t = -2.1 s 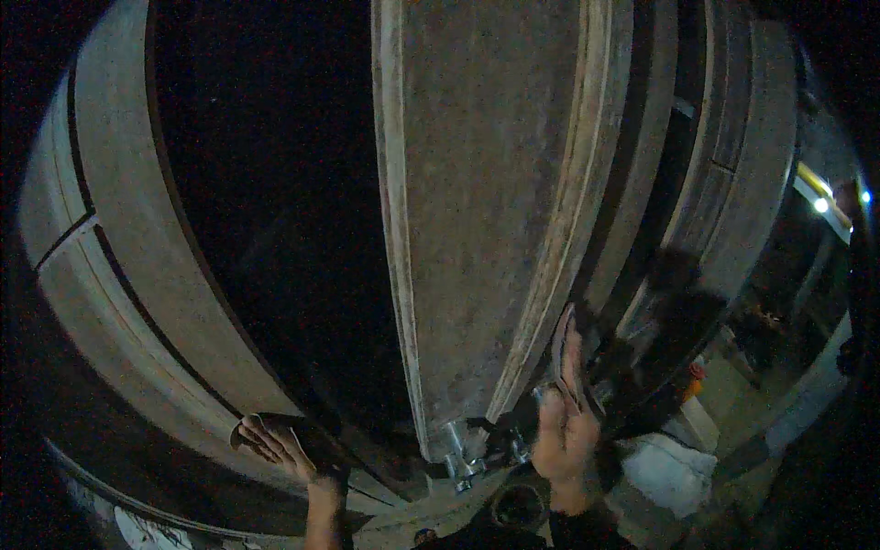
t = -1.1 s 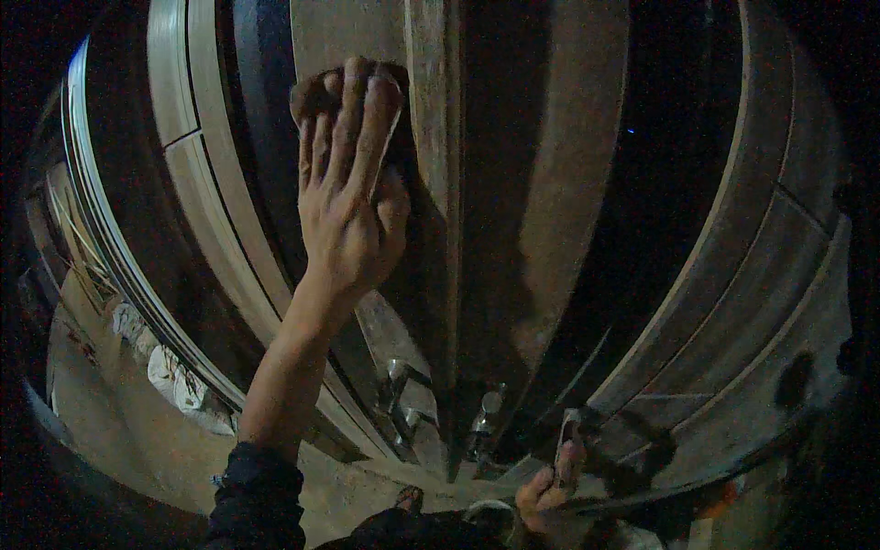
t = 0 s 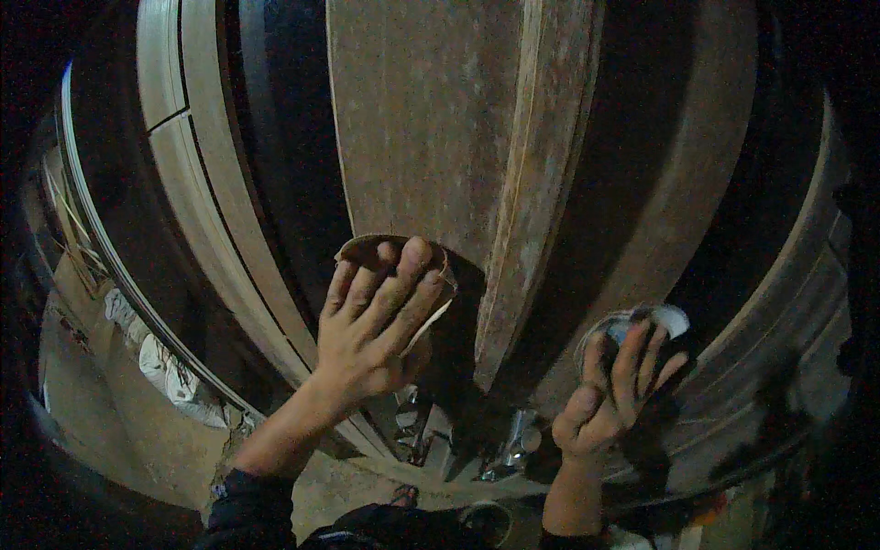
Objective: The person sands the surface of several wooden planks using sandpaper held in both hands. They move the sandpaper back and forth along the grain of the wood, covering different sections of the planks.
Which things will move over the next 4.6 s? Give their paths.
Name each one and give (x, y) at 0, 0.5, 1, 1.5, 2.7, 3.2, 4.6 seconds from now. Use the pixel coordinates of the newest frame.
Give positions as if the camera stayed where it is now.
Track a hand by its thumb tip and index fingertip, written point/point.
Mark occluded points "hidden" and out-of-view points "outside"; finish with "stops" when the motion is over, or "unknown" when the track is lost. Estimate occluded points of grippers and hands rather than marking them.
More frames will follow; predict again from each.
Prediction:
folded brown sandpaper: (399, 279) (392, 274) (408, 206) (374, 52) hidden hidden (352, 25)
folded sandpaper with white and blue backing: (633, 335) (626, 350) (624, 347) (615, 345) (607, 329) (612, 324) (622, 338)
left hand: (421, 293)/(454, 226) (424, 289)/(447, 218) (420, 244)/(441, 158) (412, 123)/(422, 20) unknown
right hand: (578, 386)/(595, 329) (563, 400)/(613, 338) (574, 396)/(612, 337) (567, 398)/(590, 345) (577, 370)/(600, 316) (566, 375)/(606, 316) (587, 381)/(606, 332)

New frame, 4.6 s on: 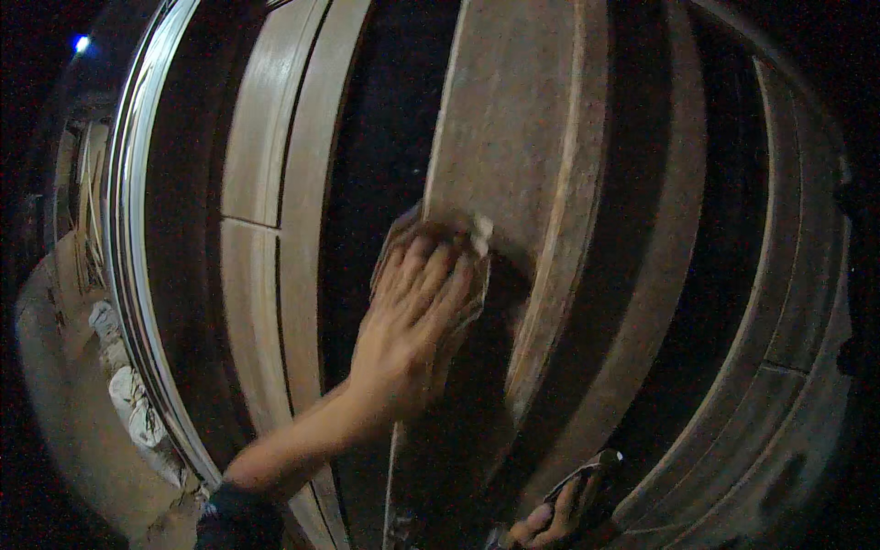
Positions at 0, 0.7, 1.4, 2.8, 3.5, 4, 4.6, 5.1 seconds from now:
folded brown sandpaper: (435, 256) (423, 430) (438, 353) (439, 251) (462, 410) (464, 433) (499, 403) (512, 412)
folded sandpaper with white and blue backing: (583, 477) (575, 488) (589, 479) (611, 413) (507, 30) (490, 187) (519, 99) (536, 127)
left hand: (455, 316)/(465, 264) (439, 457)/(455, 427) (445, 400)/(454, 354) (453, 324)/(462, 264) (436, 458)/(467, 418) (439, 473)/(470, 435) (474, 450)/(503, 414) (483, 454)/(513, 422)
right hand: (553, 508)/(571, 474) (528, 521)/(555, 495) (554, 506)/(579, 484) (564, 458)/(600, 412) (479, 60)/(491, 21) (474, 217)/(487, 158) (500, 132)/(517, 90) (524, 159)/(534, 112)

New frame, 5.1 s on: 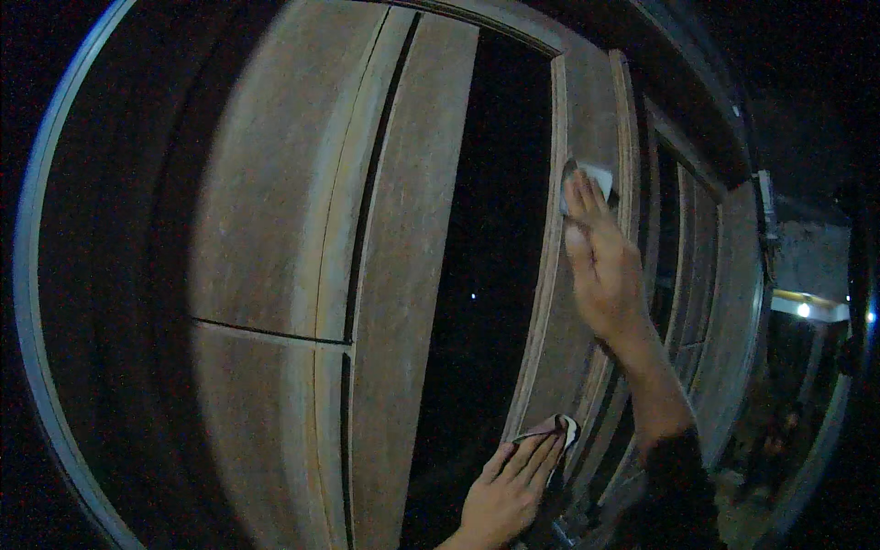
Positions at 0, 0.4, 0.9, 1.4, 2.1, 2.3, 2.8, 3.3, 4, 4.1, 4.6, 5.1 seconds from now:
folded brown sandpaper: (549, 436) (551, 440) (551, 439) (549, 435) (545, 449) (540, 450) (545, 460) (540, 468) (517, 486) (512, 489) (519, 477) (506, 464)
folded sandpaper with white and blue backing: (587, 190) (587, 100) (593, 89) (585, 97) (581, 312) (588, 158) (602, 180) (611, 213) (580, 332) (574, 387) (577, 364) (564, 342)
left hand: (538, 481)/(557, 442) (547, 478)/(559, 442) (545, 482)/(557, 445) (549, 477)/(558, 441) (536, 492)/(553, 452) (532, 495)/(549, 453) (533, 504)/(553, 461) (525, 512)/(543, 472) (509, 525)/(527, 488) (508, 523)/(530, 485) (505, 512)/(539, 470) (491, 511)/(533, 463)
right hand: (579, 217)/(577, 174) (580, 114)/(575, 87) (586, 105)/(585, 82) (582, 123)/(579, 95) (571, 336)/(575, 288) (576, 205)/(579, 167) (586, 231)/(591, 192) (590, 260)/(601, 210) (566, 372)/(565, 318) (558, 416)/(557, 365) (566, 397)/(561, 348) (550, 390)/(549, 342)

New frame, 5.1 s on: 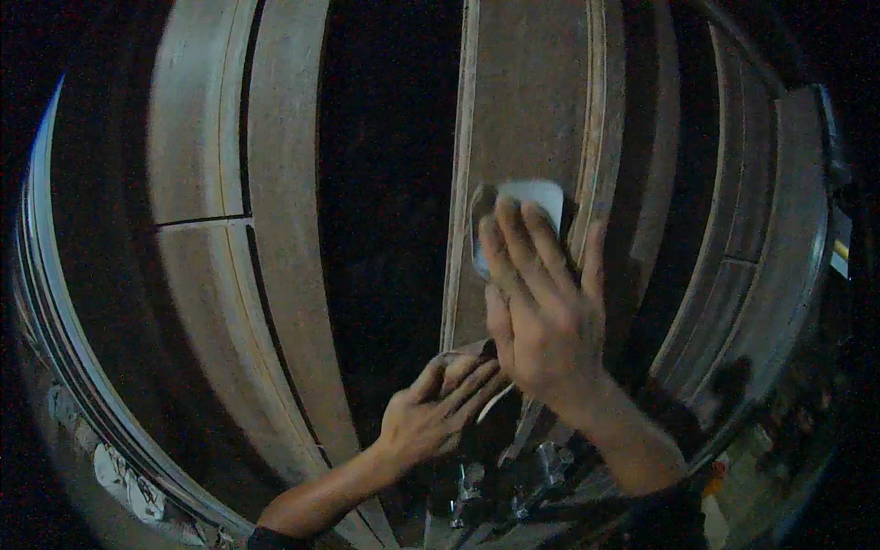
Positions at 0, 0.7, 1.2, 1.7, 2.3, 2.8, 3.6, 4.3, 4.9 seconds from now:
folded brown sandpaper: (476, 371) (495, 353) (471, 365) (452, 378) (460, 377) (477, 346) (479, 374) (477, 417) (499, 397)
folded sandpaper with white and blue backing: (517, 225) (529, 160) (502, 223) (490, 288) (493, 273) (502, 202) (501, 237) (528, 322) (508, 247)
left hand: (457, 422)/(503, 375) (482, 397)/(507, 352) (466, 397)/(486, 362) (460, 408)/(482, 375) (456, 407)/(480, 373) (464, 397)/(483, 360) (470, 405)/(499, 364) (456, 440)/(496, 407) (471, 426)/(508, 392)
right hand: (497, 287)/(495, 223) (504, 242)/(502, 170) (477, 291)/(475, 224) (467, 322)/(468, 264) (467, 317)/(464, 254) (483, 270)/(481, 213) (487, 293)/(473, 235) (506, 365)/(491, 311) (505, 327)/(493, 276)

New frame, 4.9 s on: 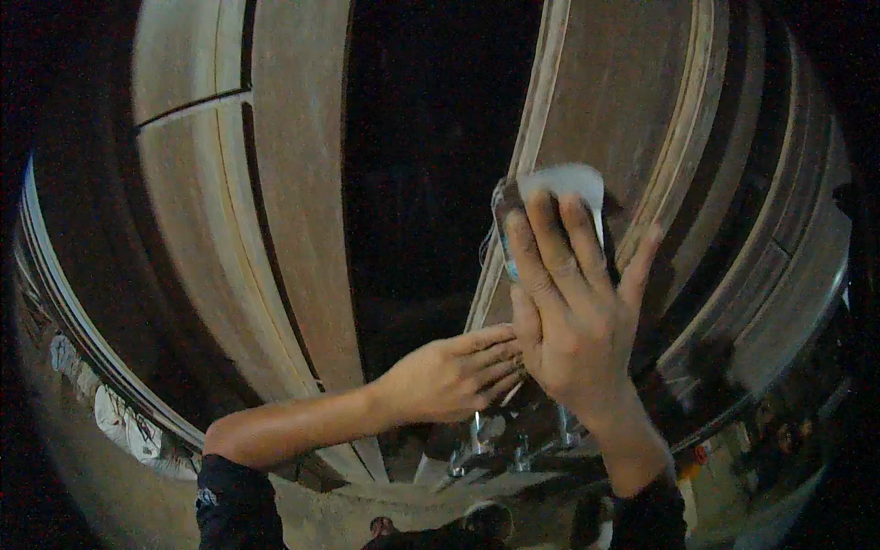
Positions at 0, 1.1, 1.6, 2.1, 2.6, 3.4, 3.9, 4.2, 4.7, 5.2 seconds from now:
folded brown sandpaper: (506, 371) (481, 373) (485, 346) (489, 319) (493, 290) (485, 331) (489, 306) (477, 329) (470, 331) (464, 334)
folded sandpaper with white and blue backing: (547, 217) (543, 308) (555, 278) (568, 223) (595, 206) (558, 247) (566, 222) (541, 284) (532, 284) (523, 283)
left hand: (472, 398)/(516, 367) (480, 400)/(501, 369) (493, 390)/(516, 357) (489, 386)/(510, 351) (499, 344)/(508, 306) (492, 370)/(512, 336) (492, 355)/(516, 316) (482, 377)/(506, 339) (471, 378)/(493, 343) (467, 381)/(493, 349)
right hand: (529, 306)/(526, 248) (503, 334)/(519, 273) (511, 326)/(529, 268) (527, 301)/(546, 242) (552, 286)/(576, 233) (517, 304)/(537, 247) (530, 286)/(548, 233) (510, 323)/(525, 268) unknown

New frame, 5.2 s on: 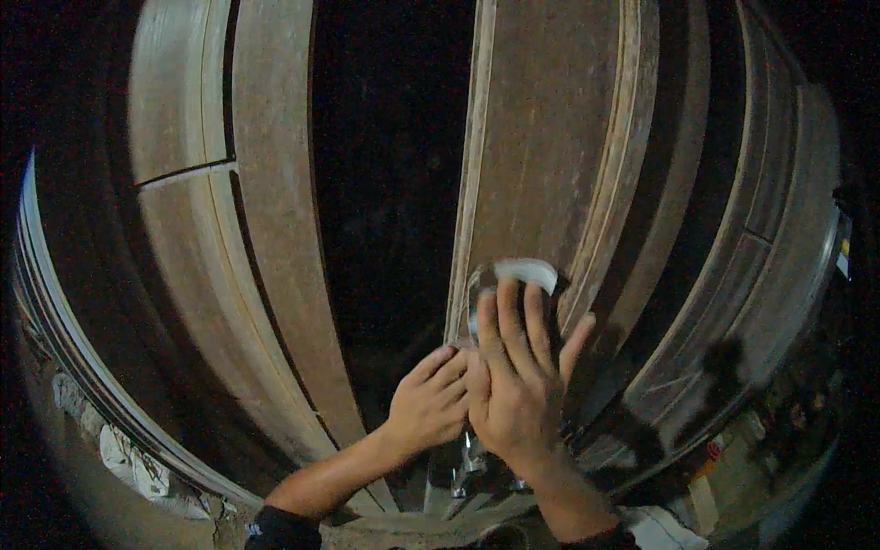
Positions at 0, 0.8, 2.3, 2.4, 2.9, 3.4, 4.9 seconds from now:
folded brown sandpaper: (457, 357) (466, 335) (452, 296) (445, 375) (403, 413) (415, 441) (447, 406)
folded sandpaper with white and blue backing: (512, 293) (533, 243) (610, 298) (596, 360) (583, 403) (567, 439) (617, 369)
left hand: (465, 408)/(490, 371) (484, 387)/(507, 345) (460, 319)/(471, 276) (460, 374)/(470, 347) (419, 416)/(422, 400) (431, 448)/(432, 433) (454, 419)/(468, 399)
right hand: (476, 347)/(484, 282) (510, 314)/(515, 244) (582, 359)/(583, 330) (569, 390)/(567, 366) (551, 424)/(552, 404) (543, 432)/(547, 419) (576, 392)/(580, 378)

